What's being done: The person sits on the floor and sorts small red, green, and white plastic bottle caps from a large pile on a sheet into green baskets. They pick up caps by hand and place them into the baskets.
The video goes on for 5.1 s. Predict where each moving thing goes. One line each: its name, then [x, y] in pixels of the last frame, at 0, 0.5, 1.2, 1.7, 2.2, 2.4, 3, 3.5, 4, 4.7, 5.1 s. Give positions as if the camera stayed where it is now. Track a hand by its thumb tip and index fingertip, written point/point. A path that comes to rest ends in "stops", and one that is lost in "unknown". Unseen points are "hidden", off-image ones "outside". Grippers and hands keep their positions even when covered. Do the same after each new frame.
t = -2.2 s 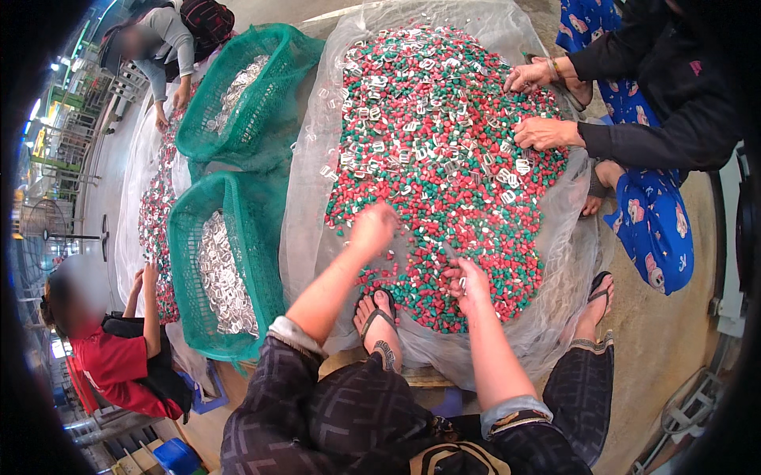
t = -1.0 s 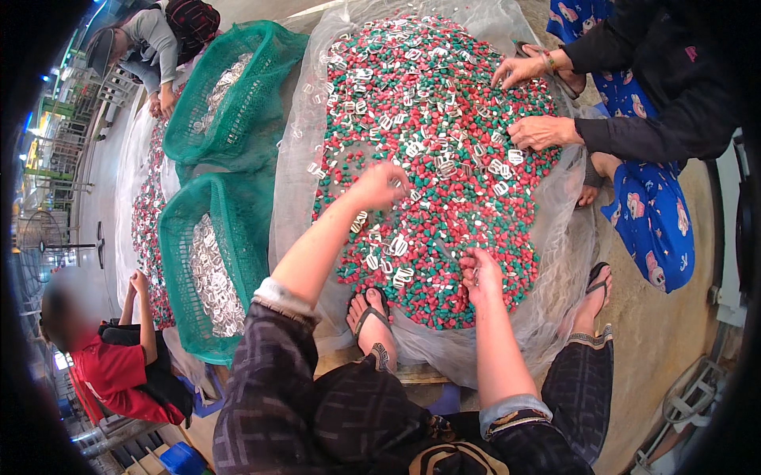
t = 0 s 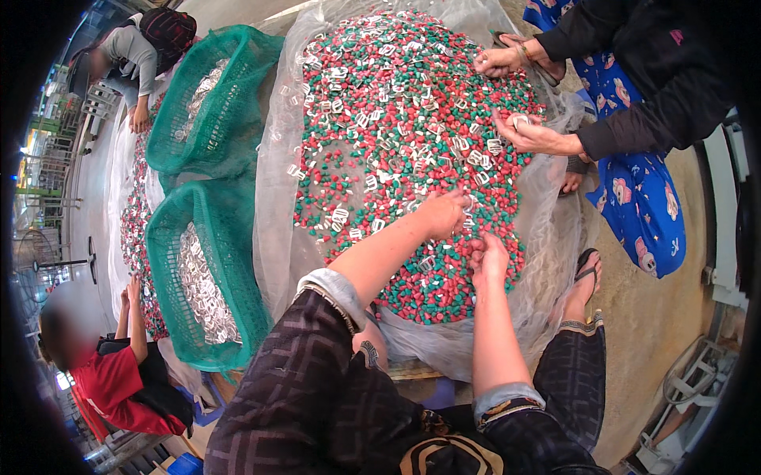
bunch of silver metal buckles: [465, 211] [419, 215] [429, 259] [422, 250] [431, 229] [429, 228] [406, 215] [412, 205] [417, 235] [389, 232] [398, 234]
small stack of silver metal buckles: hidden [465, 235] [469, 259] [467, 249] [464, 240] [464, 240] [452, 231] [450, 232] [456, 229] [442, 227] hidden
left hand: [451, 225]/[454, 224] [422, 219]/[422, 210] [434, 275]/[434, 265] [421, 268]/[420, 258] [433, 237]/[432, 222] [433, 238]/[429, 228] [412, 225]/[406, 218] [408, 210]/[410, 200] [421, 250]/[420, 231] [407, 225]/[405, 228] [394, 203]/[416, 221]
right hand: [487, 234]/[483, 233] [467, 234]/[465, 234] [487, 226]/[455, 232] [480, 233]/[472, 235] [459, 245]/[465, 232] [461, 244]/[467, 240] [449, 234]/[452, 237] [451, 233]/[451, 235] [457, 231]/[456, 233] [443, 232]/[443, 232] [412, 237]/[411, 224]

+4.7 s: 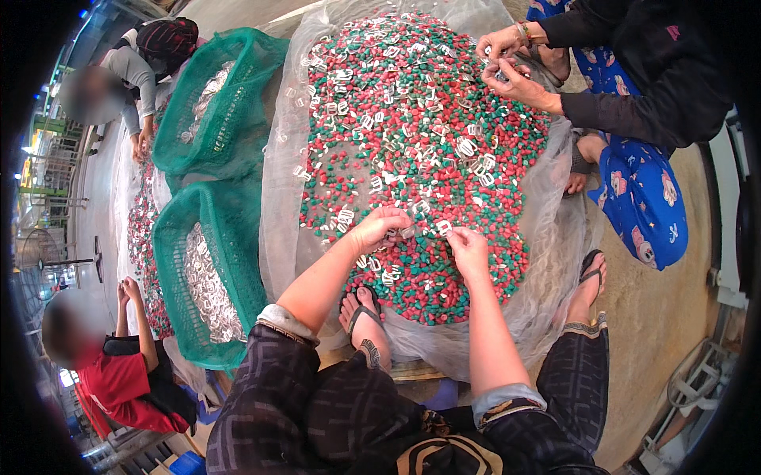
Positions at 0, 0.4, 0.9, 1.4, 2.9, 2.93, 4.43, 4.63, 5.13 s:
bunch of silver metal buckles: [394, 233] [402, 235] [374, 234] [374, 240] [385, 245] [384, 239] [340, 252] stops
small stack of silver metal buckles: [446, 228] hidden hidden hidden [430, 261] [431, 261] hidden [411, 263] [420, 266]
left hand: [411, 226]/[409, 228] [399, 204]/[420, 222] [382, 209]/[394, 222] [385, 248]/[375, 243] [404, 259]/[401, 250] [402, 251]/[396, 241] [359, 260]/[355, 253] [343, 251]/[342, 249] [341, 250]/[338, 242]
right hand: [447, 233]/[447, 233] [416, 238]/[415, 225] [437, 234]/[435, 230] [391, 277]/[389, 271] [443, 229]/[411, 237] [442, 230]/[410, 238] [405, 274]/[406, 269] [410, 257]/[413, 261] [414, 249]/[414, 244]

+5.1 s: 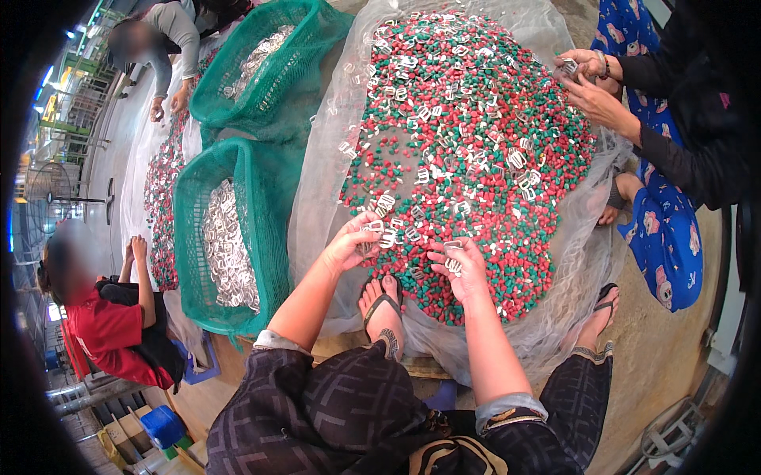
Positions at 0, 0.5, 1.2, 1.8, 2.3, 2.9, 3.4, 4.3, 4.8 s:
bunch of silver metal buckles: [375, 234] [398, 240] [391, 224] [361, 205] [373, 204] [412, 236] [412, 244] [418, 234] [417, 233]
small stack of silver metal buckles: [453, 265] [433, 272] [455, 263] hidden hidden [437, 248] hidden hidden hidden
left hand: [379, 235]/[377, 226] [413, 241]/[408, 238] [395, 226]/[389, 227] [363, 209]/[364, 193] [385, 209]/[377, 199] [422, 250]/[427, 243] [420, 248]/[422, 246] [424, 226]/[423, 231] [423, 228]/[420, 229]
right hand: [450, 247]/[451, 243] [427, 246]/[426, 249] [452, 257]/[452, 247] [424, 263]/[427, 263] [430, 256]/[431, 257] [439, 243]/[439, 243] [444, 240]/[447, 239] [440, 249]/[445, 242] [435, 241]/[441, 233]

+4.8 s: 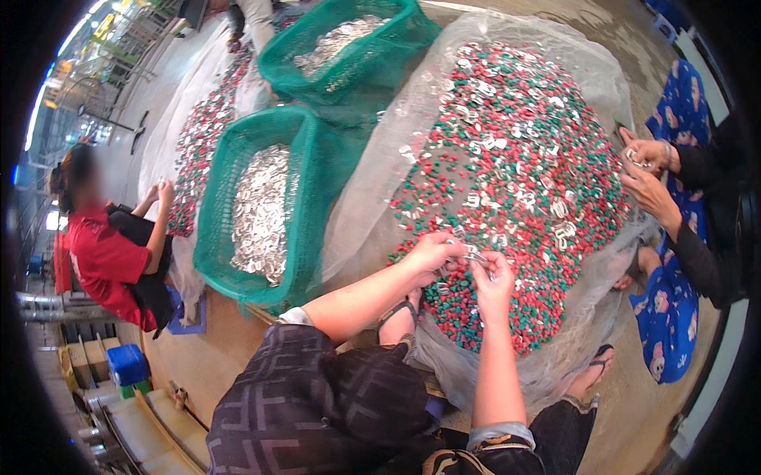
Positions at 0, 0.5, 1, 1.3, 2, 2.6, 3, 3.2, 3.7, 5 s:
bunch of silver metal buckles: [458, 252] [440, 249] [270, 170] hidden hidden hidden hidden hidden hidden hidden
small stack of silver metal buckles: hidden hidden [521, 294] [494, 297] [491, 298] [489, 299] [479, 297] [492, 296] [498, 298] [498, 294]
left hand: [465, 249]/[462, 249] [451, 234]/[448, 232] [280, 170]/[264, 156] [437, 215]/[441, 204] [461, 251]/[455, 247] [450, 273]/[446, 263] [471, 276]/[468, 265] [478, 259]/[479, 248] [435, 238]/[430, 233] [453, 252]/[452, 237]
right hand: [473, 264]/[479, 258] [470, 268]/[478, 267] [530, 274]/[530, 265] [495, 271]/[491, 277] [475, 283]/[485, 286] [489, 275]/[491, 274] [484, 275]/[478, 271] [497, 273]/[488, 271] [503, 272]/[496, 273] [518, 269]/[494, 267]

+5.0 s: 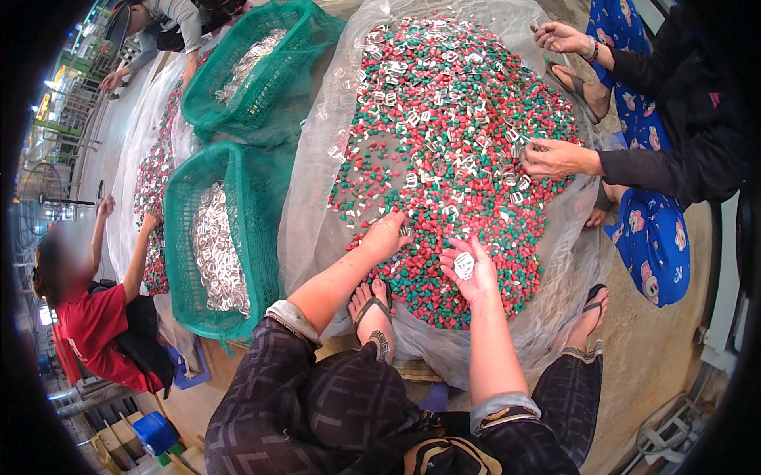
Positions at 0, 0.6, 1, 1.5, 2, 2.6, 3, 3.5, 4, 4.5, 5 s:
small stack of silver metal buckles: [464, 266] [457, 265] [454, 257] [411, 248] hidden hidden hidden hidden hidden hidden hidden
few silver metal buckles: [404, 232] [338, 214] hidden hidden hidden hidden hidden hidden hidden hidden hidden
white mesh sheet: [446, 185] [446, 185] [446, 185] [446, 185] [446, 185] [464, 185] [463, 187] [454, 186] [447, 178] stops
left hand: [409, 237]/[403, 222] [343, 210]/[336, 205] [247, 199]/[227, 187] [411, 260]/[409, 240] [319, 92]/[310, 84] [530, 291]/[524, 267] [507, 275]/[505, 266] [546, 300]/[544, 290] [575, 301]/[570, 287] [508, 279]/[502, 259] [549, 315]/[548, 307]
right hand: [476, 236]/[452, 241] [482, 232]/[445, 237] [455, 231]/[443, 227] [438, 227]/[419, 225] [553, 245]/[563, 245] [550, 265]/[549, 266] [563, 267]/[567, 274] [592, 270]/[585, 267] [494, 273]/[493, 266] [472, 251]/[466, 246] [459, 235]/[462, 225]

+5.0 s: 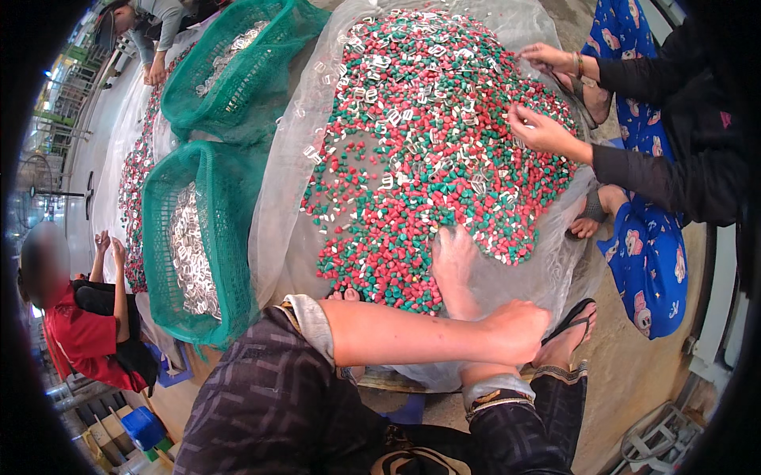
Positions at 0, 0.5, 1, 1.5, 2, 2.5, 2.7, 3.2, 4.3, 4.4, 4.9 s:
left hand: [530, 339]/[530, 330] [543, 347]/[543, 339] [421, 251]/[429, 234] [419, 225]/[425, 208] [415, 206]/[418, 200] [365, 161]/[365, 159] [353, 184]/[355, 185] [365, 193]/[369, 187] [364, 245]/[365, 230] [346, 231]/[347, 222] [339, 271]/[334, 261]
right hand: [439, 243]/[443, 233] [430, 250]/[433, 239] [432, 259]/[435, 239] [439, 262]/[445, 236] [536, 311]/[540, 309] [452, 252]/[458, 236] [447, 266]/[452, 254] [428, 210]/[414, 192] [444, 258]/[452, 250] [445, 257]/[453, 247] [450, 247]/[454, 248]

